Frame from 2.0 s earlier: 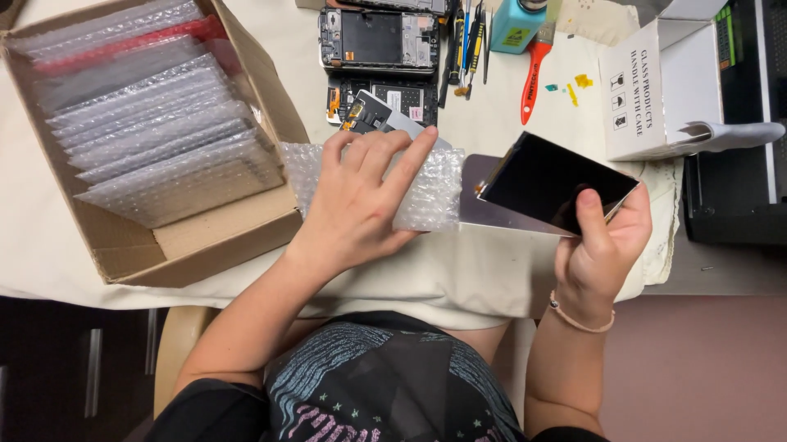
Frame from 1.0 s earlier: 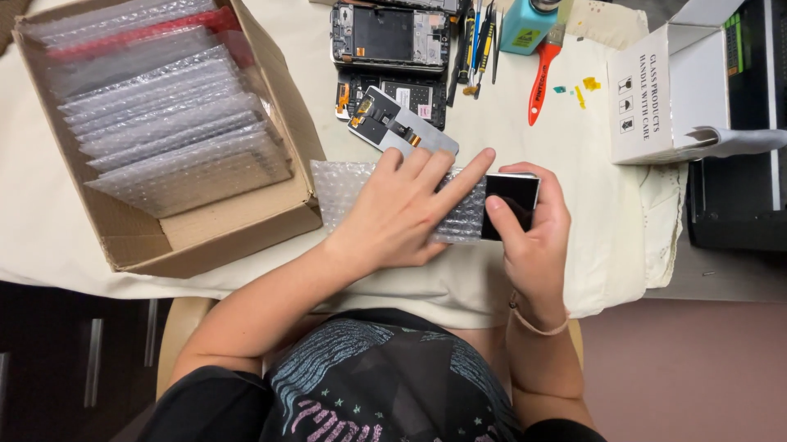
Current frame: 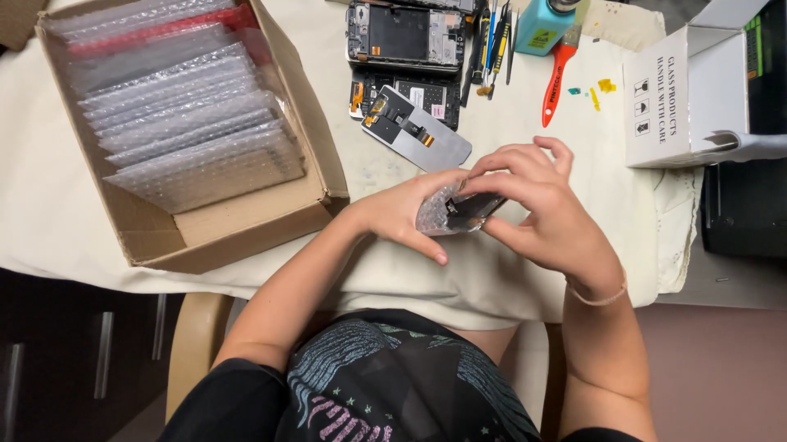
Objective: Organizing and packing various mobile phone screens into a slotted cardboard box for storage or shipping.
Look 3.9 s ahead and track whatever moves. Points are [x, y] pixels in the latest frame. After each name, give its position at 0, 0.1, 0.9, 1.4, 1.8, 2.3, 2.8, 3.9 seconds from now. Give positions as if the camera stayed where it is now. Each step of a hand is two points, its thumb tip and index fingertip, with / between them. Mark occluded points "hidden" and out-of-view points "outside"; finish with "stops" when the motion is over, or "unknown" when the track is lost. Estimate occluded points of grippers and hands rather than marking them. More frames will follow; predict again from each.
black LCD panel with orange ribbon: [471, 209] [463, 201] [448, 193] [429, 178] [426, 183] [423, 165] [418, 186] hidden
clear bubble wrap pouch: [440, 211] [439, 205] [438, 195] [415, 182] [411, 184] [413, 178] [423, 192] hidden
left hand: [442, 261]/[482, 181] [450, 258]/[479, 168] [462, 220]/[429, 138] [459, 201]/[385, 142] [449, 205]/[390, 140] [432, 202]/[394, 147] [365, 206]/[376, 184] unknown
right hand: [468, 217]/[466, 192] [482, 212]/[482, 194] [449, 224]/[452, 216] [431, 200]/[442, 205] [421, 211]/[421, 200] [435, 175]/[438, 165] [470, 248]/[500, 191] [643, 87]/[643, 100]

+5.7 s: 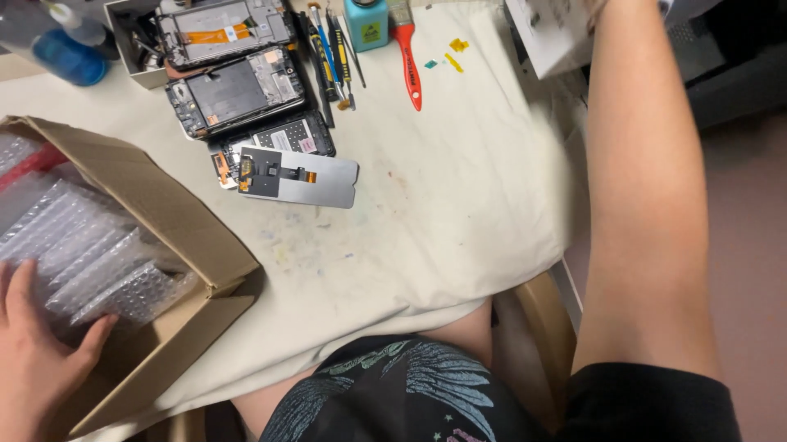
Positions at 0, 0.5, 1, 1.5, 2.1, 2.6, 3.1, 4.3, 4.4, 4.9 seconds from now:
clear bubble wrap pouch: [133, 298] [116, 302] [93, 336] [136, 318] [83, 324] stops
white glass products box: hidden [547, 36] [470, 88] stops
silver-backed phone screen: [299, 177] [299, 177] [295, 174] [269, 171] [121, 327] [126, 330] [141, 316] stops
black phone screen with white stickers: [277, 140] [277, 140] [277, 140] [277, 140] [277, 140] [277, 140] [277, 140] [277, 162] [288, 167] [291, 148]
left hand: [107, 320]/[26, 264] [115, 307]/[10, 263] [102, 330]/outside [81, 345]/[83, 347] [50, 354]/[35, 351] [81, 363]/[98, 374] [62, 370]/[72, 371] [75, 365]/[67, 369] stops

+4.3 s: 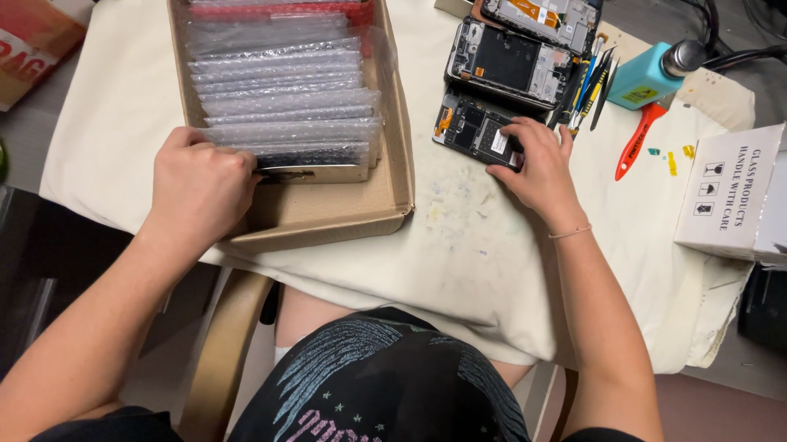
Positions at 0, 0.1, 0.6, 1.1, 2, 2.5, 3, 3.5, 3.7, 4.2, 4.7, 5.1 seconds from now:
black phone screen with white stickers: [480, 133] [485, 142] [507, 131] [403, 108] [291, 173] [314, 185] [315, 165] [313, 165] [310, 162] [291, 162] hidden hidden
thin grey screen with folded orange cable: hidden [454, 133] [454, 133] [454, 133] [454, 133] [454, 133] [477, 136] [493, 127] [577, 97] [328, 173] [301, 181] [289, 184]
left hand: [245, 177]/[237, 175] [245, 176]/[238, 175] [245, 179]/[239, 176] [254, 179]/[239, 176] [259, 177]/[253, 189] [251, 190]/[251, 204] [249, 186]/[254, 199] [253, 182]/[249, 188] [250, 180]/[242, 184] [255, 175]/[249, 185] [259, 168]/[248, 177] [278, 188]/[258, 177]
right hand: [490, 176]/[502, 132] [491, 179]/[505, 129] [532, 137]/[527, 116] [415, 147]/[426, 116] [302, 192]/[297, 194] [447, 163]/[438, 160] [478, 168]/[487, 142] [538, 149]/[534, 142] [588, 138]/[586, 134] [368, 174]/[371, 165] [356, 178]/[356, 179] [329, 181]/[327, 186]

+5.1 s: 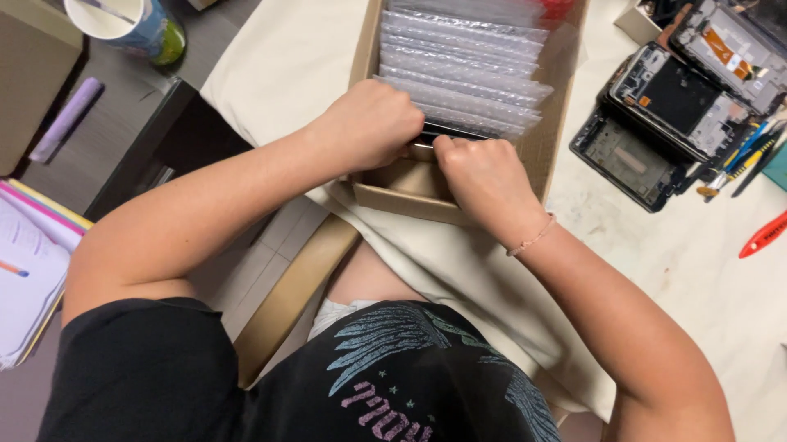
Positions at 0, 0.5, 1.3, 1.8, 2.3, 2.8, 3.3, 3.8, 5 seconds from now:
thin grey screen with folded orange cable: [424, 150] [450, 154] [450, 151] [449, 151] [448, 151] hidden hidden hidden hidden
clear front glass with black bezel: [625, 157] [625, 157] [631, 153] [618, 173] [660, 171] [490, 160] [436, 139] [435, 140] [462, 145]
black phone screen with grey metal frame: hidden hidden hidden [609, 177] [616, 185] [616, 185] [616, 185] [616, 185] [720, 199]
left hand: [405, 151]/[392, 134] [387, 135]/[393, 133] [394, 144]/[391, 131] [396, 145]/[391, 130] [393, 146]/[390, 130] [401, 145]/[396, 132] [424, 140]/[388, 136] [407, 142]/[401, 144] [416, 130]/[402, 125]
right hand: [459, 159]/[455, 163] [614, 165]/[635, 145] [605, 191]/[653, 177] [594, 217]/[651, 176] [681, 191]/[691, 173] [514, 183]/[529, 165] [477, 163]/[472, 162] [459, 153]/[451, 159] [688, 196]/[689, 169]

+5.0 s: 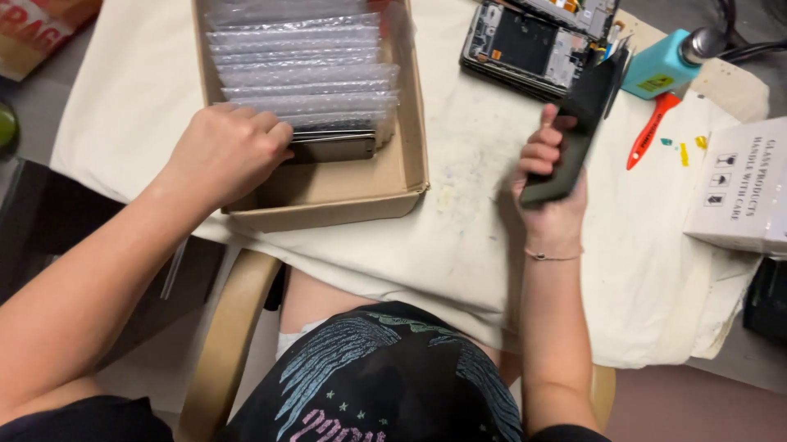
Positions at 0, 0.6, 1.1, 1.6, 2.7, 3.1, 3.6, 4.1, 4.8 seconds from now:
black phone screen with grey metal frame: [575, 129] [458, 132] [309, 164] [288, 172] [337, 163] [336, 163] [334, 156] [332, 162] [328, 162]
cracked white iPhone screen: [526, 47] [526, 47] [526, 47] [526, 47] [533, 48] [539, 55] [637, 36] [518, 22] [393, 133]
left hand: [287, 145]/[269, 144] [287, 153]/[268, 147] [301, 153]/[275, 142] [265, 160]/[261, 156] [297, 168]/[295, 166] [282, 165]/[293, 165] [277, 150]/[282, 157] [299, 169]/[289, 145] [301, 165]/[293, 141]
right hand: [552, 134]/[544, 110] [465, 138]/[514, 111] [346, 162]/[346, 167] [303, 150]/[309, 156] [549, 79]/[552, 78] [574, 73]/[574, 65] [625, 66]/[636, 41] [503, 94]/[519, 58] [402, 145]/[402, 121]

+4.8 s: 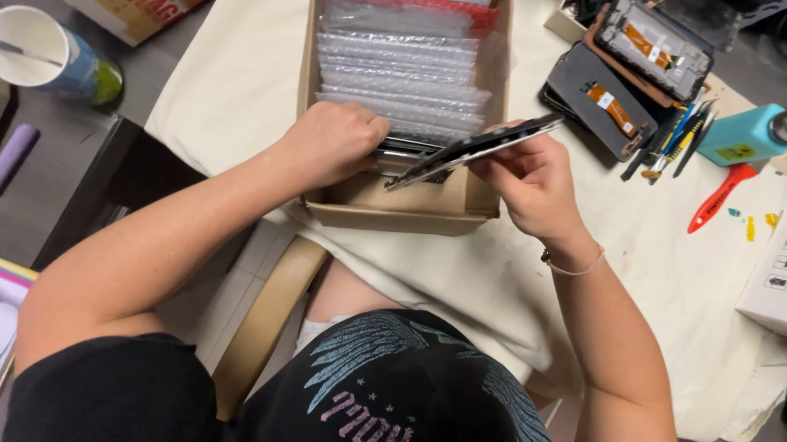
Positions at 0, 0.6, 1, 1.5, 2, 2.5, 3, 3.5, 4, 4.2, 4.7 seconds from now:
cracked white iPhone screen: [473, 150] [382, 162] [378, 170] [395, 172] [393, 167] [390, 168] [392, 162] [386, 162] [397, 164] [404, 165] [407, 159]
dark grey screen with long orange ribbon: [599, 102] [599, 102] [599, 102] [599, 102] [609, 97] [747, 99] [389, 189] [384, 177] [400, 178] [408, 178] [414, 176]
left hand: [368, 162]/[368, 138] [372, 137]/[363, 136] [349, 163]/[348, 172] [334, 162]/[337, 173] [355, 164]/[338, 160] [353, 173]/[330, 161] [349, 166]/[343, 152] [373, 171]/[371, 152] [346, 169]/[344, 170] [336, 164]/[337, 178] [363, 166]/[340, 176]
right hand: [477, 163]/[485, 140] [444, 184]/[428, 179] [410, 180]/[407, 186] [532, 122]/[515, 111] [622, 127]/[615, 112] [725, 132]/[715, 147] [443, 190]/[436, 189] [422, 181]/[416, 186] [458, 158]/[453, 152] [571, 121]/[606, 100] [583, 127]/[635, 88]

